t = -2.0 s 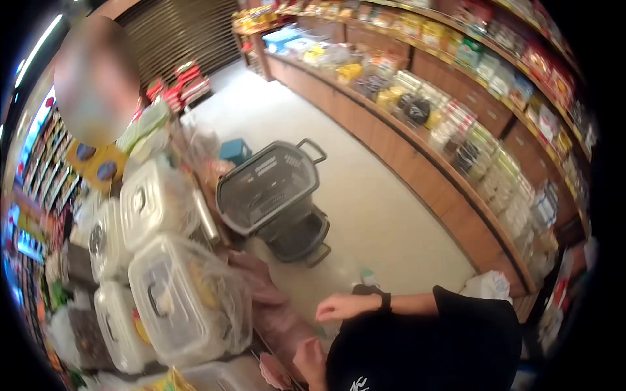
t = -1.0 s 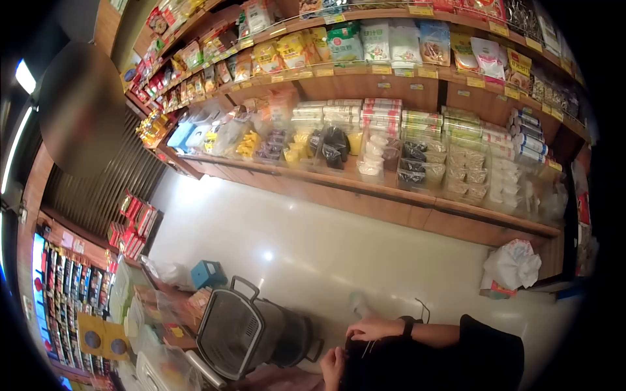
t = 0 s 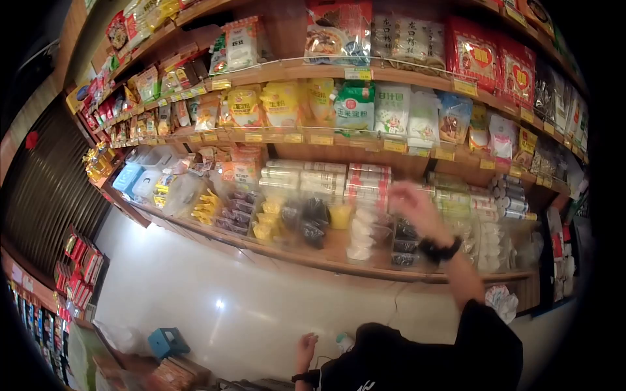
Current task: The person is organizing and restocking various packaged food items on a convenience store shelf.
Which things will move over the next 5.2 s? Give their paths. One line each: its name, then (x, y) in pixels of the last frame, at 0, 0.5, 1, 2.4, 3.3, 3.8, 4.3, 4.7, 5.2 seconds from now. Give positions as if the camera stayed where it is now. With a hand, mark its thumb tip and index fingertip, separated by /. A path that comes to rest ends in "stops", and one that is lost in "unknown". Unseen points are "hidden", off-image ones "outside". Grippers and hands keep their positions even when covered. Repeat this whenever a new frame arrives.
olive-brown cleaning cloth: (431, 65) (431, 65) (431, 70) (302, 62) (308, 56) (301, 55) (303, 57) (298, 57) (288, 67)
left hand: (315, 337)/(313, 334) (286, 330)/(286, 332) (243, 259)/(245, 262) (262, 87)/(250, 76) (263, 87)/(252, 78) (267, 88)/(255, 78) (268, 89)/(256, 80) (265, 86)/(254, 77) (268, 91)/(255, 79)
right hand: (393, 202)/(389, 191) (410, 54)/(417, 40) (411, 63)/(412, 59) (273, 55)/(275, 49) (292, 54)/(286, 50) (280, 54)/(276, 49) (276, 61)/(280, 54) (273, 60)/(277, 57) (269, 66)/(266, 65)

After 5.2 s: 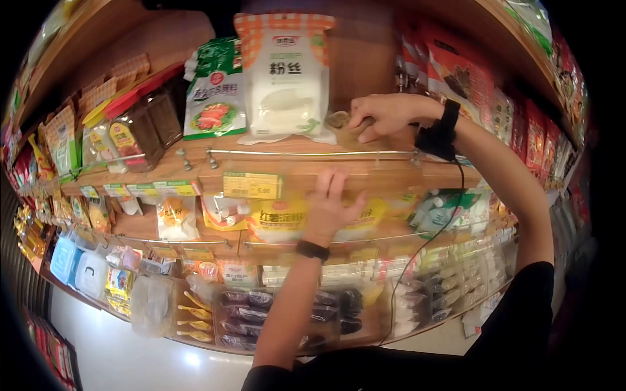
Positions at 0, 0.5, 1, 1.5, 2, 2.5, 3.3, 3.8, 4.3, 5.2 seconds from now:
olive-brown cleaning cloth: (352, 129) (372, 137) (370, 129) (366, 110) (354, 101) (364, 121) (367, 121) (347, 104) (350, 129) (367, 103)
left hand: (360, 194)/(344, 171) (357, 193)/(343, 169) (362, 190)/(345, 169) (359, 192)/(342, 171) (367, 195)/(344, 171) (358, 194)/(341, 172) (357, 193)/(341, 169) (361, 195)/(343, 168) (360, 192)/(342, 166) (347, 190)/(336, 164)
right hand: (365, 142)/(349, 133) (401, 158)/(381, 149) (394, 133)/(378, 129) (374, 105)/(359, 106) (361, 96)/(351, 97) (363, 125)/(346, 117) (380, 117)/(368, 118) (356, 107)/(338, 97) (371, 139)/(343, 131) (398, 102)/(376, 93)

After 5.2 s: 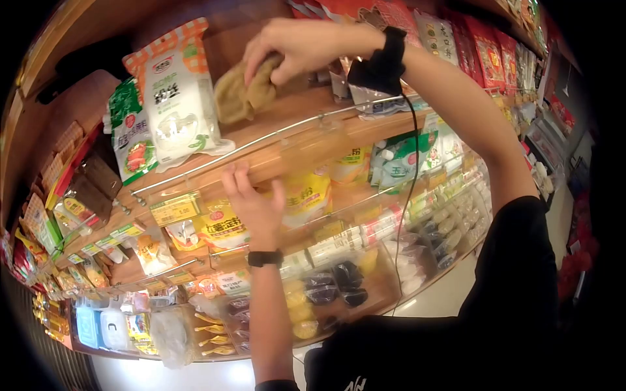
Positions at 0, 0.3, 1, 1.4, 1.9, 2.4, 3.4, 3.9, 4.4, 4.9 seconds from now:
olive-brown cleaning cloth: (245, 91) (282, 3) (453, 79) (452, 77) (458, 77) (458, 77) (458, 77) hidden hidden hidden
left hand: (270, 180)/(241, 162) (267, 179)/(239, 160) (264, 181)/(239, 163) (262, 179)/(237, 162) (264, 180)/(240, 162) (272, 185)/(245, 166) (275, 178)/(240, 160) (331, 223)/(314, 210) (450, 377)/(450, 375) (501, 361)/(500, 363)
right hand: (278, 73)/(252, 76) outside (462, 80)/(450, 71) (467, 85)/(452, 71) (435, 89)/(421, 70) (211, 135)/(200, 88) (436, 351)/(477, 304) outside outside (498, 376)/(502, 373)

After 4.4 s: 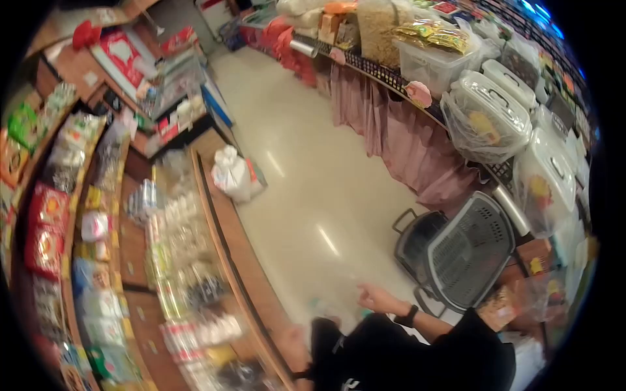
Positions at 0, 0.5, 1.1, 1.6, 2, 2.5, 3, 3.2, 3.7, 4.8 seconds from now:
yellow mushroom soup packet: (419, 35) (419, 35) (419, 35) (419, 35) (419, 35) (419, 35) (424, 35) (424, 36) (429, 41) (385, 206)
left hand: (301, 329)/(298, 328) (309, 238)/(313, 235) (332, 171)/(334, 165) (366, 109)/(368, 108) (380, 74)/(381, 74) (396, 28)/(397, 22) (397, 27)/(400, 25) (397, 25)/(400, 26) (393, 30)/(396, 22) (378, 152)/(388, 157)
right hand: (359, 303)/(357, 286) (327, 241)/(329, 226) (346, 169)/(349, 161) (384, 119)/(387, 116) (393, 96)/(397, 96) (415, 31)/(421, 28) (417, 26)/(426, 29) (418, 29)/(423, 31) (416, 40)/(419, 40) (346, 172)/(348, 189)

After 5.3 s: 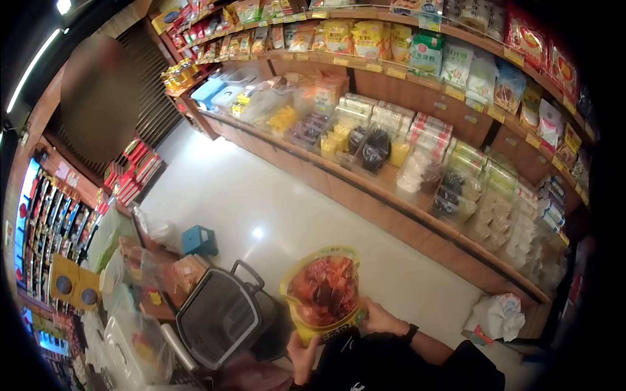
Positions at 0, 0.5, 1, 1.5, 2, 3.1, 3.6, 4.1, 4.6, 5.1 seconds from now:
yellow mushroom soup packet: (325, 293) (310, 209) (310, 181) (297, 138) (328, 104) (318, 31) outside outside stops
left hand: (319, 335)/(310, 329) (301, 247)/(296, 245) (299, 214)/(292, 209) (295, 169)/(287, 161) (318, 128)/(313, 119) (301, 57)/(308, 52) (328, 1)/(332, 1) outside (367, 1)/(367, 4) (371, 6)/(374, 8)
right hand: (356, 324)/(358, 303) (339, 237)/(344, 223) (330, 214)/(338, 199) (318, 161)/(324, 152) (339, 129)/(348, 121) (316, 45)/(332, 40) outside outside outside (369, 6)/(367, 3)

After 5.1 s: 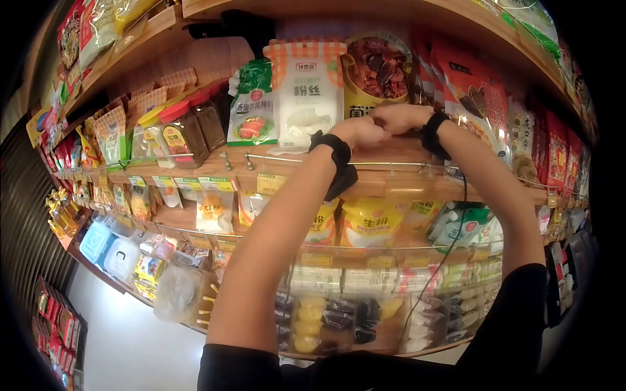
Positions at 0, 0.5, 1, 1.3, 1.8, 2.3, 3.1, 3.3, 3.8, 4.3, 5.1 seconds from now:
left hand: (388, 136)/(378, 133) (388, 132)/(371, 129) (322, 329)/(325, 319) (317, 371)/(315, 369) outside/(326, 389) outside outside outside unknown
right hand: (384, 137)/(370, 124) (377, 127)/(364, 111) (406, 323)/(405, 317) (321, 367)/(324, 365) outside outside unknown

